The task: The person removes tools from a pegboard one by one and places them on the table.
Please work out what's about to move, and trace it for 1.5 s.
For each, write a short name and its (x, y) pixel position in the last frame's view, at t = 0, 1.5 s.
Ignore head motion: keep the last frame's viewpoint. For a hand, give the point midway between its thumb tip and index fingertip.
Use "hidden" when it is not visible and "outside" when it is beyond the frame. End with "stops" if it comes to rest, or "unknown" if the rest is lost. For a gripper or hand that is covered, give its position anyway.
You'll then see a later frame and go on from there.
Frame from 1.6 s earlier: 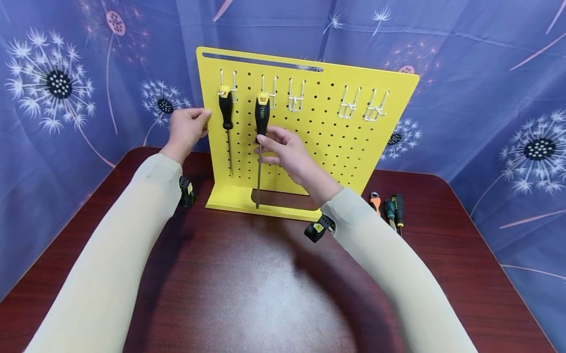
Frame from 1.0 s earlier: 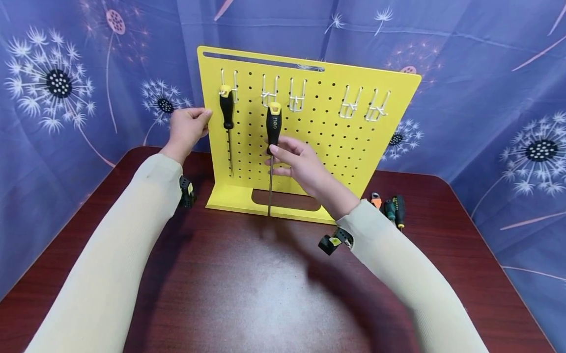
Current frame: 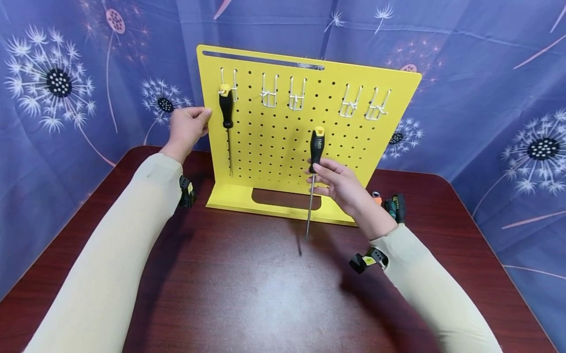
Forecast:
black and yellow flathead screwdriver: (315, 165) (385, 172)
right hand: (314, 164) (384, 175)

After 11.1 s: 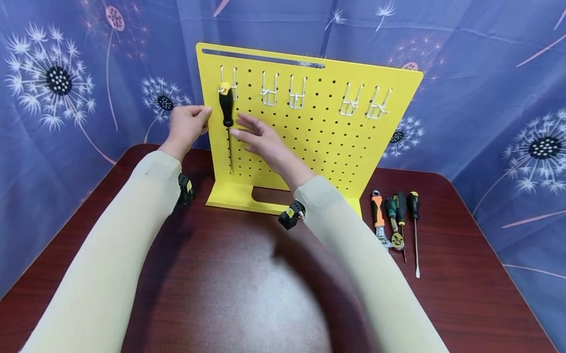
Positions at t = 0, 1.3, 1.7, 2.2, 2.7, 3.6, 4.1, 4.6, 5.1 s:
black and yellow screwdriver: (228, 123) (225, 123) (224, 127) (222, 130) (222, 131) (222, 139) (263, 159) (295, 161) (311, 168)
right hand: (239, 122) (225, 116) (224, 119) (222, 122) (221, 122) (222, 130) (263, 151) (297, 154) (315, 160)

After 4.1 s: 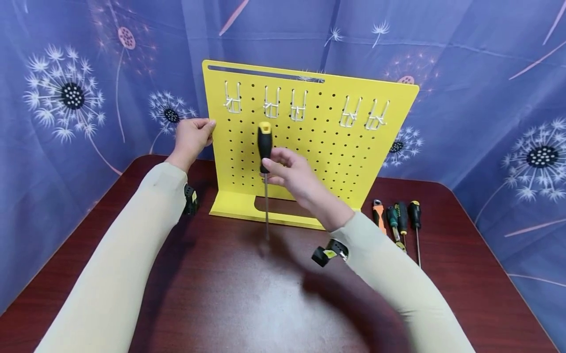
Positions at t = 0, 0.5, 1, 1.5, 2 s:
black and yellow screwdriver: (265, 168) (296, 169) (313, 176) (341, 181) hidden
right hand: (266, 160) (299, 162) (316, 169) (344, 173) unknown

